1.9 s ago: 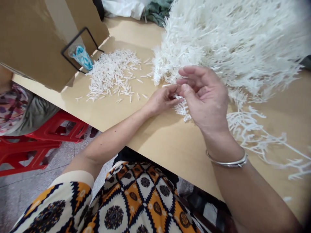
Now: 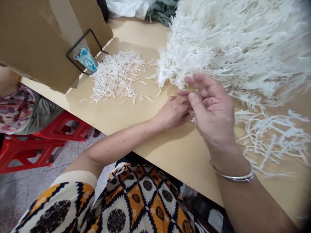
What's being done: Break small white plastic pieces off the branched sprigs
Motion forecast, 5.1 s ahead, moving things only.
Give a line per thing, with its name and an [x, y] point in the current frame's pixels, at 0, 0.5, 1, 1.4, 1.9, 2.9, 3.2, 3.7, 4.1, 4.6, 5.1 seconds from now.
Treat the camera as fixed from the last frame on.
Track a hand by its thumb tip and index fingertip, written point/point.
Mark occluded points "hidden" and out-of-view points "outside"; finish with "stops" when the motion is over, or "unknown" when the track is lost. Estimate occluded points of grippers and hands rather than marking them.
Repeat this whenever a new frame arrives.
white branched plastic sprig: [192, 115] [189, 115] [189, 115] [190, 114] [184, 119] [179, 114] [178, 115] [178, 113] [178, 115] [175, 114] [182, 115]
left hand: [191, 111]/[197, 108] [184, 107]/[181, 105] [178, 108]/[177, 106] [147, 87]/[147, 84] [180, 114]/[179, 110] [181, 110]/[176, 105] [179, 107]/[173, 106] [178, 111]/[176, 108] [178, 109]/[173, 110] [169, 103]/[167, 106] [155, 86]/[151, 90]
right hand: [191, 94]/[191, 79] [194, 96]/[188, 93] [187, 102]/[187, 97] [183, 117]/[185, 103] [180, 112]/[186, 106] [177, 110]/[178, 112] [175, 110]/[178, 112] [177, 110]/[179, 112] [176, 111]/[178, 114] [172, 111]/[180, 115] [176, 113]/[186, 118]

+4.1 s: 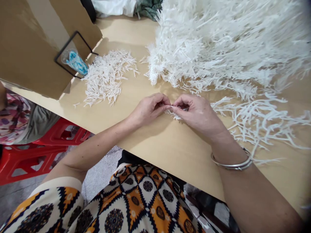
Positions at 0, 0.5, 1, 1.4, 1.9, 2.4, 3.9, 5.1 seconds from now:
white branched plastic sprig: [174, 112] [171, 112] [178, 111] [175, 114] [175, 113] [175, 105] [175, 107] [182, 103]
left hand: [173, 106]/[168, 107] [164, 101]/[162, 104] [148, 85]/[144, 89] [161, 98]/[162, 96] [169, 109]/[163, 112] [173, 112]/[165, 115] [167, 102]/[162, 96] [165, 101]/[157, 109]
right hand: [171, 108]/[174, 111] [167, 109]/[176, 112] [171, 111]/[182, 114] [168, 110]/[178, 114] [173, 108]/[177, 111] [177, 100]/[180, 102] [173, 100]/[176, 103] [179, 99]/[179, 100]

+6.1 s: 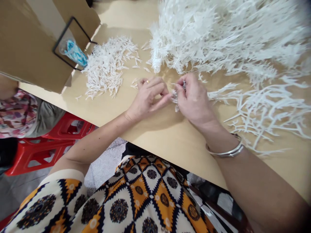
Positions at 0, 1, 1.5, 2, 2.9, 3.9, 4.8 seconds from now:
left hand: [174, 96]/[165, 100] [170, 87]/[164, 93] [169, 90]/[170, 87] [168, 95]/[163, 95] [172, 94]/[160, 101] [170, 90]/[165, 94] [162, 85]/[164, 78]
right hand: [174, 86]/[176, 87] [181, 78]/[181, 82] [171, 94]/[180, 79] [170, 95]/[169, 96] [173, 91]/[174, 92] [171, 94]/[173, 89] [175, 89]/[180, 88]

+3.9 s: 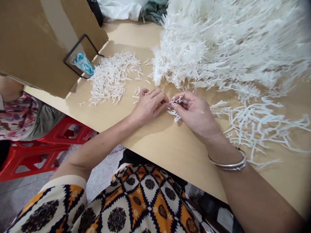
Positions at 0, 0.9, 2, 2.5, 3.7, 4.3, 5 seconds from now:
white branched plastic sprig: [175, 109] [181, 106] [189, 103] [184, 107] [183, 99] [188, 100] [187, 101]
left hand: [170, 102]/[165, 105] [162, 97]/[165, 91] [171, 108]/[165, 111] [174, 108]/[168, 102] [178, 107]/[169, 106] [176, 108]/[172, 107] [154, 87]/[148, 92]
right hand: [170, 105]/[173, 101] [175, 102]/[178, 101] [181, 92]/[191, 94] [184, 92]/[185, 93] [184, 103]/[188, 103] [179, 102]/[183, 109] unknown

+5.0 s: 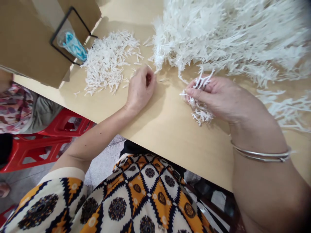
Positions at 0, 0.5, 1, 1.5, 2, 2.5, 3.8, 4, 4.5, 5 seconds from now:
white branched plastic sprig: [192, 86] [192, 87] [189, 86] [195, 84] [183, 88] [180, 87] [187, 84] [189, 84] [189, 89] [214, 76]
left hand: [154, 73]/[148, 78] [179, 99]/[176, 92] [172, 95]/[170, 93] [152, 77]/[152, 80] [174, 92]/[174, 87] [169, 95]/[165, 96] [177, 91]/[167, 89] [178, 93]/[168, 93] [176, 95]/[173, 91] [164, 79]/[159, 82]

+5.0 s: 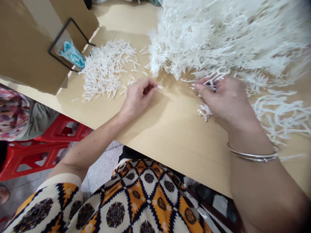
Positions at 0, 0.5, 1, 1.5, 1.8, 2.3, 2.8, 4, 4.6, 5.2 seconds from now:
white branched plastic sprig: [208, 83] [187, 89] [180, 91] [179, 92] [179, 93] [184, 87] [181, 89] [186, 90] [179, 91] [197, 86]
left hand: [160, 86]/[156, 89] [173, 99]/[169, 94] [168, 92]/[163, 96] [173, 98]/[166, 100] [174, 101]/[165, 101] [150, 79]/[147, 76] [169, 89]/[164, 87] [175, 97]/[167, 94] [174, 98]/[164, 99] [152, 78]/[143, 70]
right hand: [193, 86]/[195, 89] [173, 97]/[176, 91] [173, 104]/[176, 89] [171, 101]/[177, 93] [172, 101]/[176, 94] [176, 92]/[183, 90] [174, 92]/[184, 91] [169, 96]/[176, 91] [170, 95]/[173, 94] [178, 88]/[186, 87]

